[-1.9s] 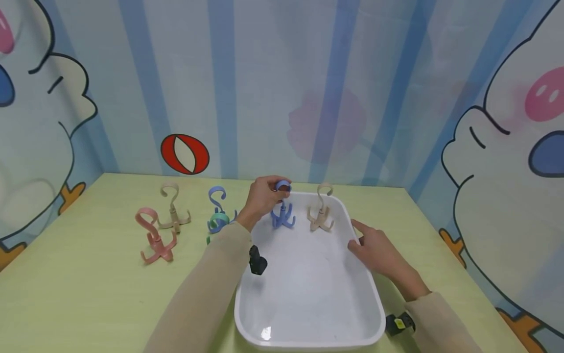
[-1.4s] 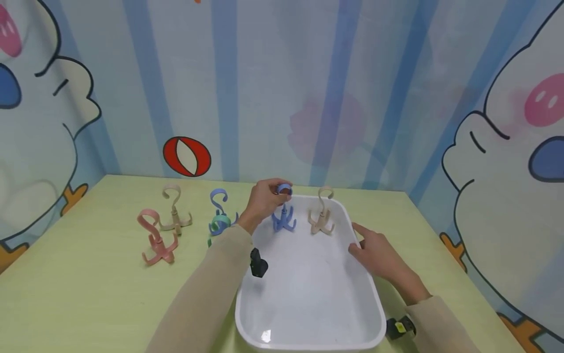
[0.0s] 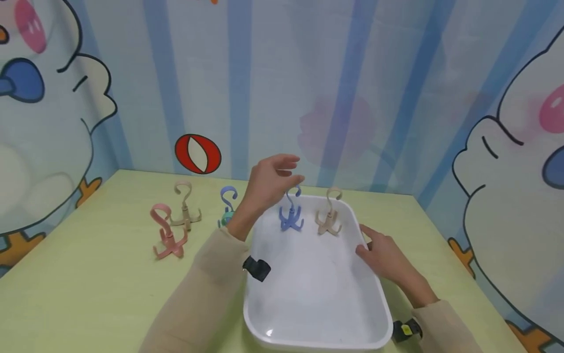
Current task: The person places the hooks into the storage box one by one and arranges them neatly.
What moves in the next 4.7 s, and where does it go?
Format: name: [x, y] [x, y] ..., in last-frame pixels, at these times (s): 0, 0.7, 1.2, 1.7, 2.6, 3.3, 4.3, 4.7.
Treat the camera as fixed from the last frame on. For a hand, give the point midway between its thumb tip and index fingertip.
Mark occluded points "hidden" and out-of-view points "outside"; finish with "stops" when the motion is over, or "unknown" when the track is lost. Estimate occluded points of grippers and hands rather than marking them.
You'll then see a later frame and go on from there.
green plastic hook: [227, 219] [227, 219] [227, 219] [227, 219] [230, 244] stops
left hand: [299, 169] [266, 174] [251, 188] [242, 205] [242, 221] stops

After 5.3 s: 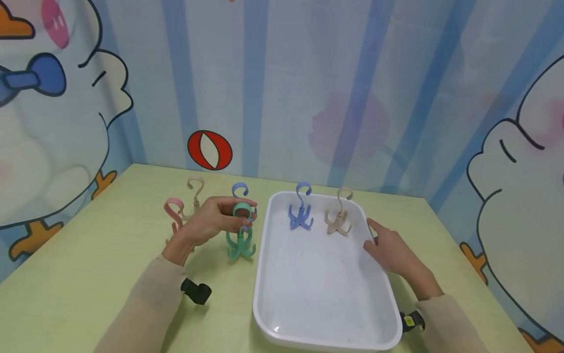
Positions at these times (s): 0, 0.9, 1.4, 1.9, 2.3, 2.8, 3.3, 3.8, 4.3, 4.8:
green plastic hook: [241, 236] [240, 234] [240, 232] [240, 231] [240, 229] [242, 229] [242, 228] [244, 228] [250, 226] [261, 223]
left hand: [254, 211] [254, 209] [254, 207] [254, 205] [256, 204] [256, 203] [257, 202] [260, 202] [265, 201] [276, 198]

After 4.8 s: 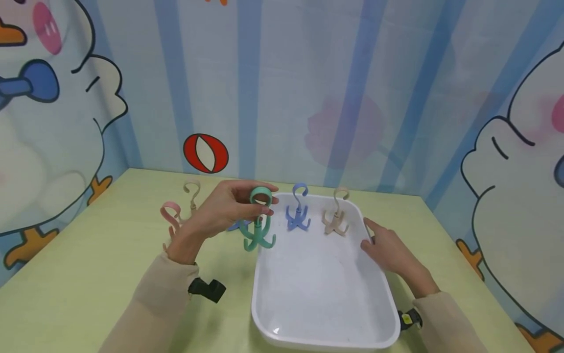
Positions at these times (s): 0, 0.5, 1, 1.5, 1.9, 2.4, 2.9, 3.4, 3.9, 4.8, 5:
green plastic hook: [258, 225] [270, 226] [281, 225] [287, 224] [289, 224] [295, 225] [298, 225] [302, 227] [308, 228] [320, 229] [322, 229]
left hand: [272, 200] [285, 202] [295, 201] [300, 201] [303, 202] [309, 203] [312, 204] [316, 205] [322, 207] [334, 208] [337, 208]

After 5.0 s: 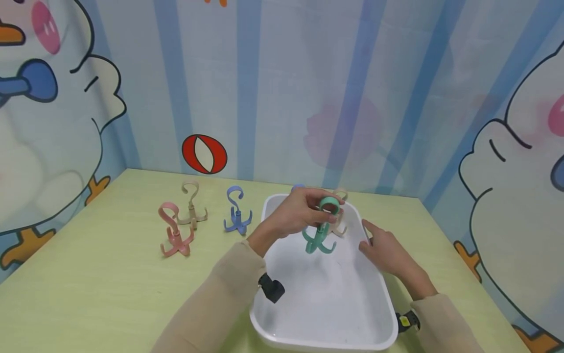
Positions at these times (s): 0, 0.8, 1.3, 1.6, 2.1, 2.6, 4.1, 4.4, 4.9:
green plastic hook: [321, 230] [333, 234] [335, 237] [335, 237] [336, 239] [337, 239] [341, 241] stops
left hand: [335, 209] [345, 212] [347, 214] [348, 216] [350, 212] [349, 214] [352, 219] stops

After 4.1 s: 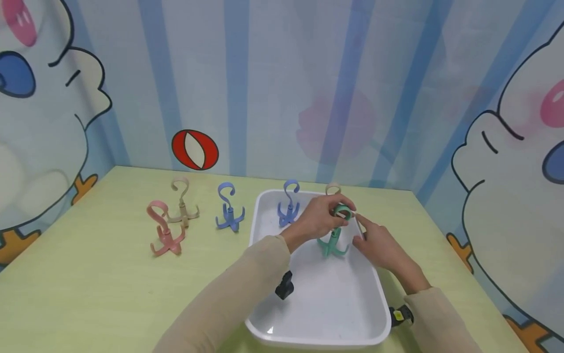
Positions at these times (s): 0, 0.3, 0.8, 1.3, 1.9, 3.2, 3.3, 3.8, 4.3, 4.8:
left hand: [346, 214] [348, 215] [349, 216] [350, 214] [348, 209] [323, 190] [319, 189] [294, 179] [272, 178] [254, 182]

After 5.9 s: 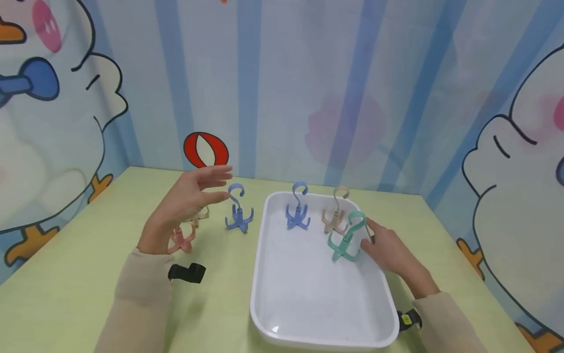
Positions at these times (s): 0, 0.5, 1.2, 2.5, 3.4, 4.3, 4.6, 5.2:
pink plastic hook: [181, 238] [181, 238] [181, 238] [179, 231] [188, 225] [208, 219] [218, 217] [231, 220]
left hand: [234, 182] [206, 179] [190, 193] [190, 204] [203, 190] [224, 184] [233, 184] [245, 187]

